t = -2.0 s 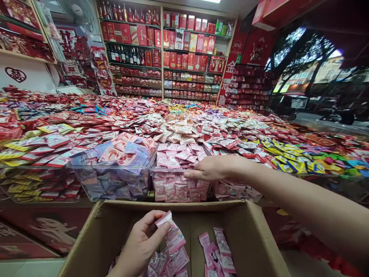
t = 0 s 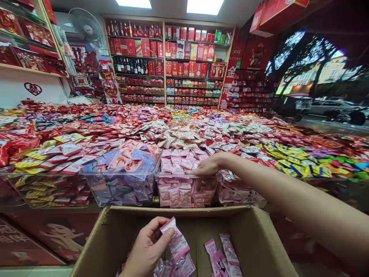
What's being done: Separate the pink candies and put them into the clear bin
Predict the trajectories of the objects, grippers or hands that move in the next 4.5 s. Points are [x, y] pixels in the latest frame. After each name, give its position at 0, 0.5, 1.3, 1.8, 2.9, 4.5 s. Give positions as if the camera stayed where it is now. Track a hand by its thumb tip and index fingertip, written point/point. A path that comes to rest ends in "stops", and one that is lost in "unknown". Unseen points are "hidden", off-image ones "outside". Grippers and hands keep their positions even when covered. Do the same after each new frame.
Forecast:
pink candy packet: [175, 238] [174, 240] [173, 239] [169, 238] [186, 249] hidden
left hand: [176, 229]/[174, 228] [174, 229]/[172, 227] [172, 227]/[172, 227] [170, 227]/[168, 227] [179, 245]/[179, 252] [181, 268]/[188, 271]
right hand: [186, 176]/[199, 192] [188, 173]/[197, 193] [194, 151]/[186, 149] [182, 149]/[175, 149] [195, 257]/[186, 251] [191, 181]/[201, 187]

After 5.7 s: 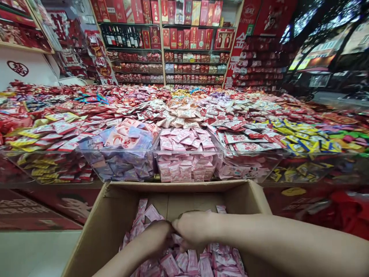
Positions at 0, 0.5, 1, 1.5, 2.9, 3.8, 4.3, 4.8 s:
pink candy packet: hidden [178, 198] [187, 167] hidden hidden hidden hidden hidden
right hand: [184, 251]/[181, 233] [180, 194]/[179, 191] [201, 166]/[195, 160] [209, 148]/[203, 154] [199, 155]/[196, 155] [192, 184]/[186, 184] [192, 258]/[190, 252] [184, 243]/[188, 241]

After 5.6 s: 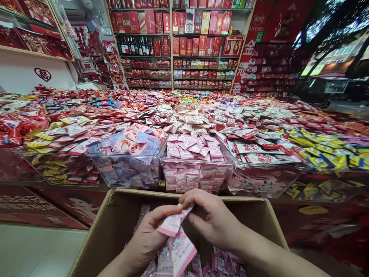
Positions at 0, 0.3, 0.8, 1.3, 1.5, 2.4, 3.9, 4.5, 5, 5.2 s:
pink candy packet: [175, 221] [175, 216] [182, 231] [198, 188] [202, 148] [195, 155] [195, 148] [182, 213] [189, 234] [213, 162]
pink candy packet: [182, 252] [189, 252] [186, 254] [183, 256] [184, 255] [184, 254] [186, 260] outside outside outside
pink candy packet: [165, 262] [166, 259] [178, 265] [160, 261] [162, 260] [164, 262] [167, 269] outside outside [179, 270]
left hand: [177, 223]/[179, 210] [174, 229]/[178, 222] [172, 245]/[174, 253] [173, 224]/[174, 229] [174, 226]/[176, 230] [170, 230]/[180, 231] [176, 236]/[184, 237] outside/[183, 228] outside/[209, 256] [184, 273]/[201, 244]
right hand: [191, 216]/[183, 213] [189, 197]/[186, 188] [187, 235]/[173, 206] [201, 189]/[215, 188] [197, 142]/[194, 131] [195, 149]/[193, 149] [199, 137]/[193, 131] [199, 223]/[201, 222] [196, 241]/[192, 240] [224, 164]/[222, 159]

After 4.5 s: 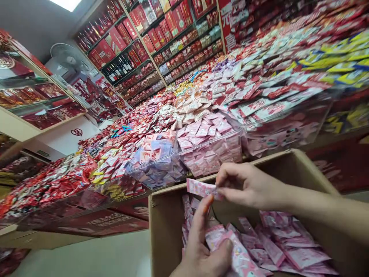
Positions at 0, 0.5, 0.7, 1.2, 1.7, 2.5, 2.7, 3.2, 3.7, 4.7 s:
pink candy packet: [203, 189] [217, 202] [209, 139] [200, 144] hidden hidden hidden hidden hidden hidden
pink candy packet: [241, 258] [246, 242] [240, 239] hidden hidden hidden hidden [210, 209] [210, 203] [188, 130]
pink candy packet: [216, 237] [228, 234] [221, 228] [218, 223] [218, 221] [216, 219] [216, 219] [196, 215] [214, 232] hidden
left hand: [228, 239]/[210, 198] [235, 236]/[240, 212] [227, 230]/[232, 206] [222, 229]/[230, 209] unknown
right hand: [220, 191]/[220, 190] [222, 204]/[219, 205] [219, 137]/[215, 133] [199, 140]/[200, 144] [206, 141]/[210, 144] [213, 140]/[219, 142] [213, 141]/[219, 142] [206, 196]/[205, 190] [216, 211]/[219, 208] [191, 128]/[195, 127]

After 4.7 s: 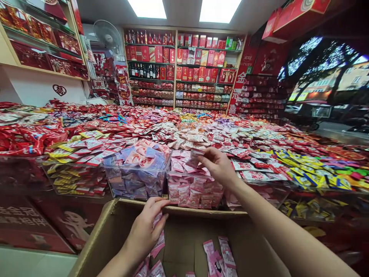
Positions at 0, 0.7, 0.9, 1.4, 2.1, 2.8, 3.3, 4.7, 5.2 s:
pink candy packet: hidden hidden hidden hidden [170, 233] [184, 222] hidden hidden hidden
left hand: [164, 213]/[171, 202] [163, 216]/[171, 203] [163, 215]/[171, 203] [162, 216]/[171, 203] [164, 221]/[158, 203] [166, 230]/[167, 215] [153, 214]/[160, 203] stops
right hand: [199, 157]/[202, 158] [190, 172]/[185, 168] [191, 171]/[186, 171] [192, 171]/[188, 173] [175, 239]/[172, 231] [186, 208]/[184, 208] [179, 166]/[181, 166] [180, 174]/[179, 178] [182, 173]/[180, 176]

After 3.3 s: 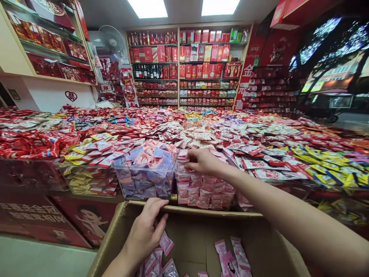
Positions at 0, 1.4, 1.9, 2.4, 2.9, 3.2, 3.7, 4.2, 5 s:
right hand: [187, 166]/[189, 166] [188, 174]/[187, 178] [190, 173]/[189, 176] [199, 174]/[194, 173] [220, 183]/[220, 179] [220, 186]/[217, 181] [221, 186]/[229, 186] [224, 179]/[223, 176] [197, 164]/[197, 167]

